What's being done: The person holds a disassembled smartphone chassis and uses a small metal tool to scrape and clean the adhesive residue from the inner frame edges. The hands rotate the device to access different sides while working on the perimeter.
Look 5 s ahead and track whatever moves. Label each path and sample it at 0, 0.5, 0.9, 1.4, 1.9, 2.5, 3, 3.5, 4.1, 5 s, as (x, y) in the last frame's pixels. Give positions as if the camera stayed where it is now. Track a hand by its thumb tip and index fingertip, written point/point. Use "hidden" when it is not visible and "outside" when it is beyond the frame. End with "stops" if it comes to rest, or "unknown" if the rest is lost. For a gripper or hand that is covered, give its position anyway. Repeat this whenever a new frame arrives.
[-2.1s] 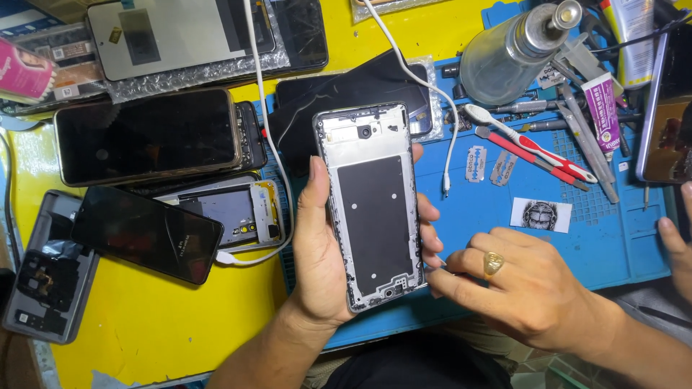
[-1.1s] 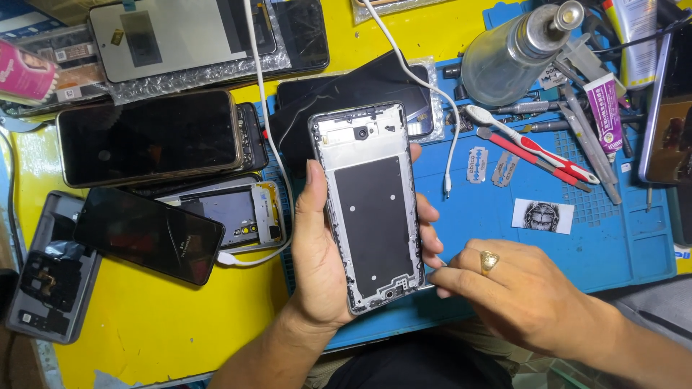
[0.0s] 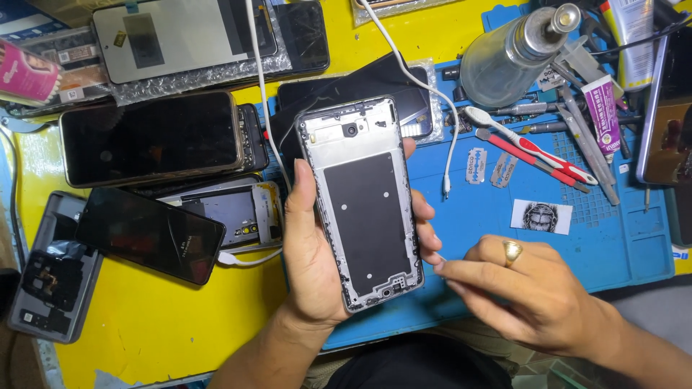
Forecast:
silver and black smartphone chassis: (361, 205) (344, 202) (329, 200) (326, 202) (333, 204) (323, 199) (323, 201) (324, 204) (314, 194) (300, 194)
small metal scraping tool: (444, 280) (446, 269) (448, 262) (422, 261) (418, 259) (415, 255) (419, 257) (428, 259) (422, 254) (429, 255)
left hand: (296, 165)/(413, 146) (265, 176)/(387, 136) (250, 191)/(371, 132) (249, 211)/(370, 137) (265, 228)/(375, 144) (247, 209)/(360, 132) (243, 210)/(362, 131) (251, 228)/(367, 138) (241, 223)/(357, 130) (220, 224)/(336, 122)
right hand: (459, 283)/(439, 263) (452, 281)/(437, 269) (457, 268)/(436, 242) (444, 271)/(430, 250) (448, 265)/(426, 250) (424, 257)/(423, 247) (420, 266)/(424, 251) (428, 277)/(433, 257) (429, 262)/(422, 255) (449, 256)/(432, 242)

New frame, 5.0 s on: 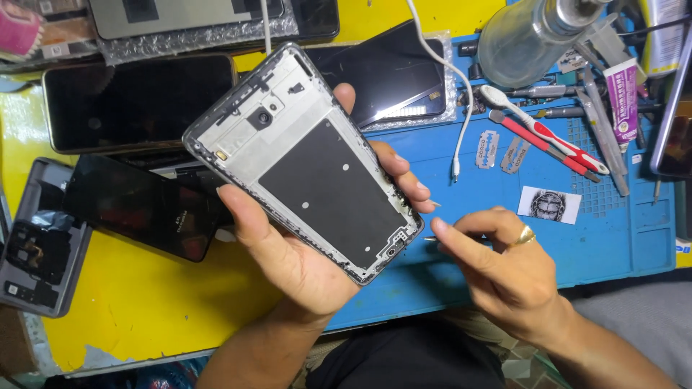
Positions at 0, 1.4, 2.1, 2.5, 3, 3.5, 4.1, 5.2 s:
silver and black smartphone chassis: (308, 169) (307, 174) (369, 176) (384, 193) (393, 209) (407, 217) (416, 228) (335, 337)
small metal scraping tool: (435, 240) (428, 239) (464, 126) (473, 150) (489, 137) (500, 117) (470, 129) (432, 245)
left hand: (222, 196)/(349, 92) (221, 207)/(345, 98) (290, 139)/(414, 110) (317, 139)/(442, 134) (329, 152)/(456, 158) (349, 161)/(470, 175) (355, 174)/(465, 176) (422, 339)/(291, 256)
right hand: (455, 241)/(439, 227) (440, 249)/(439, 231) (478, 122)/(483, 112) (481, 150)/(481, 133) (493, 137)/(498, 118) (507, 131)/(496, 107) (480, 137)/(460, 137) (422, 246)/(416, 251)

